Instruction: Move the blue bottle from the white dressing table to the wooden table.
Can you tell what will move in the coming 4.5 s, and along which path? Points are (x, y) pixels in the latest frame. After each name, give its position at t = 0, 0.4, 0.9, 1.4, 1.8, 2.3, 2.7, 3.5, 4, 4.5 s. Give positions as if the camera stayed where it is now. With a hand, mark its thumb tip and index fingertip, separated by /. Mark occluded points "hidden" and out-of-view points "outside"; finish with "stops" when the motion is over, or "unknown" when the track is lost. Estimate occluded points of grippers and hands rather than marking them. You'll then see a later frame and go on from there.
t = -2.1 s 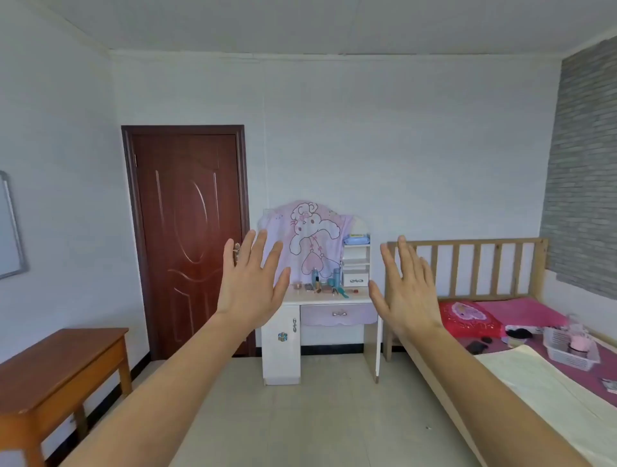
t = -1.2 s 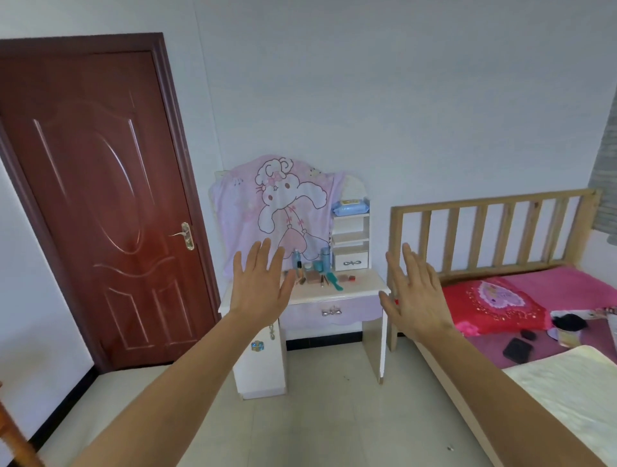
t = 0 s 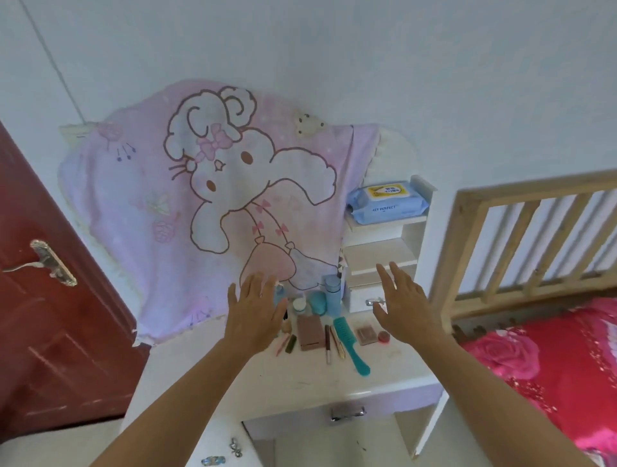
blue pump bottle: (280, 293) (280, 293) (280, 293) (274, 290) (254, 298) (89, 431) hidden hidden hidden hidden
blue bottle with flat cap: (333, 295) (333, 295) (333, 295) (329, 286) (317, 282) (171, 350) outside hidden hidden hidden
left hand: (282, 298)/(272, 285) (285, 290)/(274, 279) (283, 291)/(276, 278) (273, 287)/(272, 280) (254, 292)/(250, 284) (77, 432)/(63, 426) unknown
right hand: (372, 297)/(382, 260) (339, 285)/(344, 266) (324, 295)/(331, 276) (323, 291)/(327, 275) (314, 292)/(316, 272) (168, 368)/(163, 337) outside unknown

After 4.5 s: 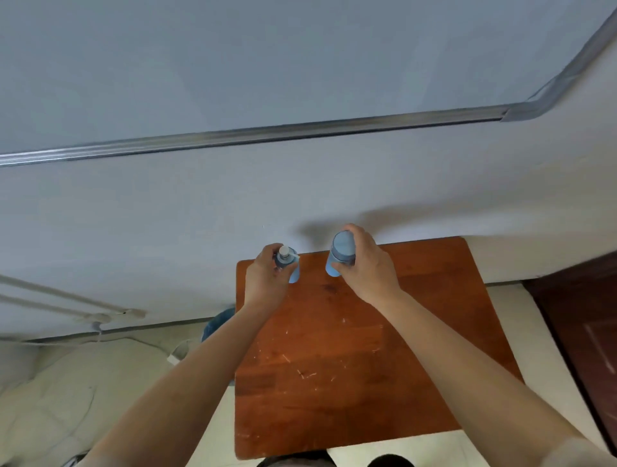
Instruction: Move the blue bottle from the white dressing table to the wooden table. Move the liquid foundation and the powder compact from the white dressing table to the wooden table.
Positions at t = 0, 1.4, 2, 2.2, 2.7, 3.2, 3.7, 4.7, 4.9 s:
blue bottle with flat cap: (340, 252) (315, 249) stops
left hand: (294, 264)/(285, 249) (326, 268)/(322, 241) outside unknown
right hand: (335, 264)/(346, 228) (416, 276)/(440, 249) unknown

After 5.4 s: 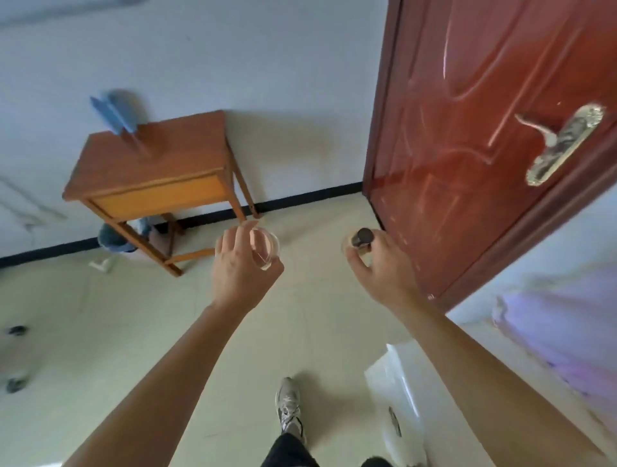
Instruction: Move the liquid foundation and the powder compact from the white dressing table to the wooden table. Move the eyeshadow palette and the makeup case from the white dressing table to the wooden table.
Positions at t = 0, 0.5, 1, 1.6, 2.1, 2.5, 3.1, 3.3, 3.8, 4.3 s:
round pink powder compact: (262, 246) (115, 195) (124, 137) (120, 92) (137, 118) (148, 125) stops
liquid foundation bottle with black cap: (359, 241) (189, 171) (179, 120) (153, 71) (157, 97) (157, 112) stops
left hand: (275, 258)/(257, 223) (126, 200)/(96, 169) (133, 138)/(108, 114) (127, 90)/(108, 73) (136, 113)/(129, 107) (143, 124)/(140, 117) (142, 122)/(139, 116) (137, 122)/(137, 118) (164, 84)/(170, 80) (186, 100)/(200, 88)
right hand: (350, 243)/(357, 245) (173, 171)/(188, 178) (169, 118)/(179, 123) (145, 66)/(155, 75) (148, 92)/(156, 98) (149, 108)/(156, 112) (151, 111)/(161, 105) (162, 106)/(172, 99) (188, 92)/(206, 78) (214, 133)/(234, 117)

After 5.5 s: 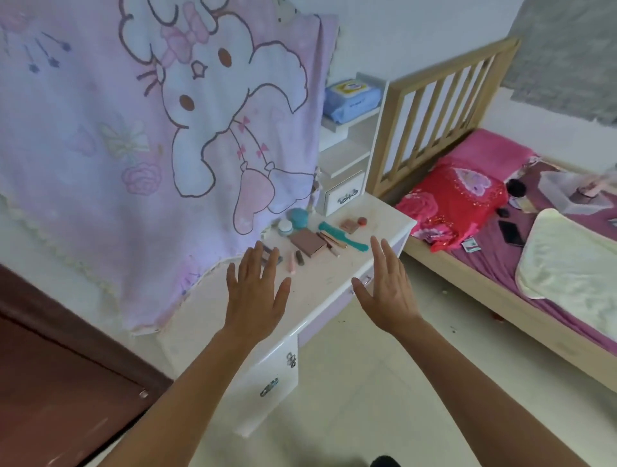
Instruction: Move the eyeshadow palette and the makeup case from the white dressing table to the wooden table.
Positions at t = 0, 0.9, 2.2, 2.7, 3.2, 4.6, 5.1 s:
dark gray eyeshadow palette: (270, 255) (270, 244) (235, 255) outside hidden hidden hidden
pink-brown rectangular makeup case: (308, 242) (307, 232) (271, 226) (173, 417) hidden hidden hidden
left hand: (285, 278)/(273, 254) (278, 246)/(253, 246) (256, 258)/(222, 253) outside unknown
right hand: (354, 277)/(377, 236) (311, 239)/(311, 227) (278, 241)/(270, 221) (210, 435)/(166, 407) unknown

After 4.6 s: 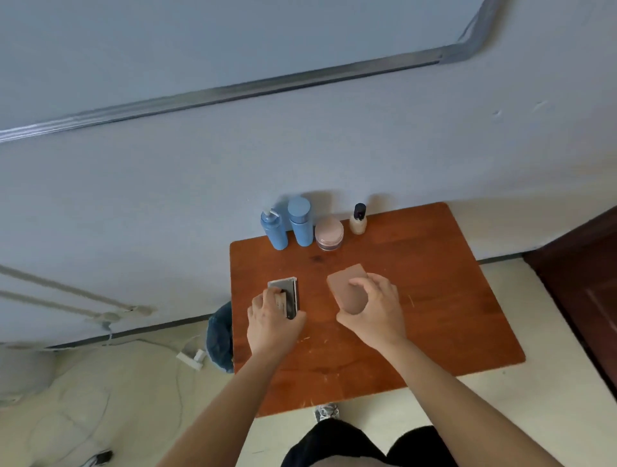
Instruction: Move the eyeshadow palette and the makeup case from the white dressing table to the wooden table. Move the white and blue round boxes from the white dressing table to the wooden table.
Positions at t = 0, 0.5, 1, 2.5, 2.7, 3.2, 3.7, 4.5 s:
dark gray eyeshadow palette: (283, 298) (273, 279) (274, 268) hidden hidden hidden hidden hidden
pink-brown rectangular makeup case: (349, 288) (318, 277) (307, 276) stops
left hand: (301, 307)/(276, 287) (286, 286)/(265, 269) (286, 267)/(278, 255) unknown
right hand: (338, 311)/(350, 280) (303, 292)/(316, 270) (350, 271)/(359, 254) unknown

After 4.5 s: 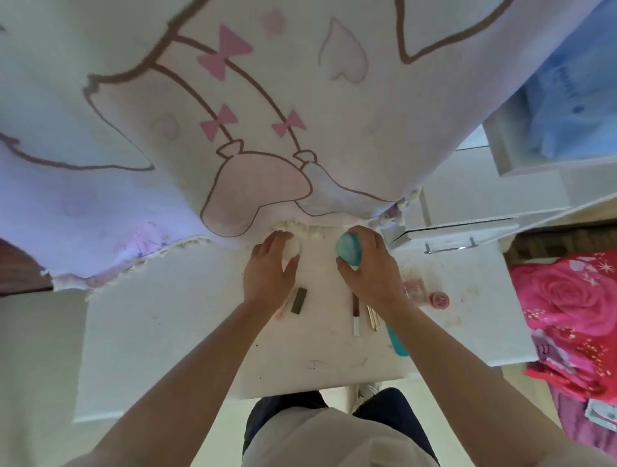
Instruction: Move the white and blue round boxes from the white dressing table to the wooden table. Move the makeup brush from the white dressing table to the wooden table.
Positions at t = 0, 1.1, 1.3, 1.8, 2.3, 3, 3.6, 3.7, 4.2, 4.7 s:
small white round box: (290, 247) hidden hidden hidden hidden outside outside outside stops
teal-blue round box: (349, 248) outside hidden outside hidden outside outside outside stops

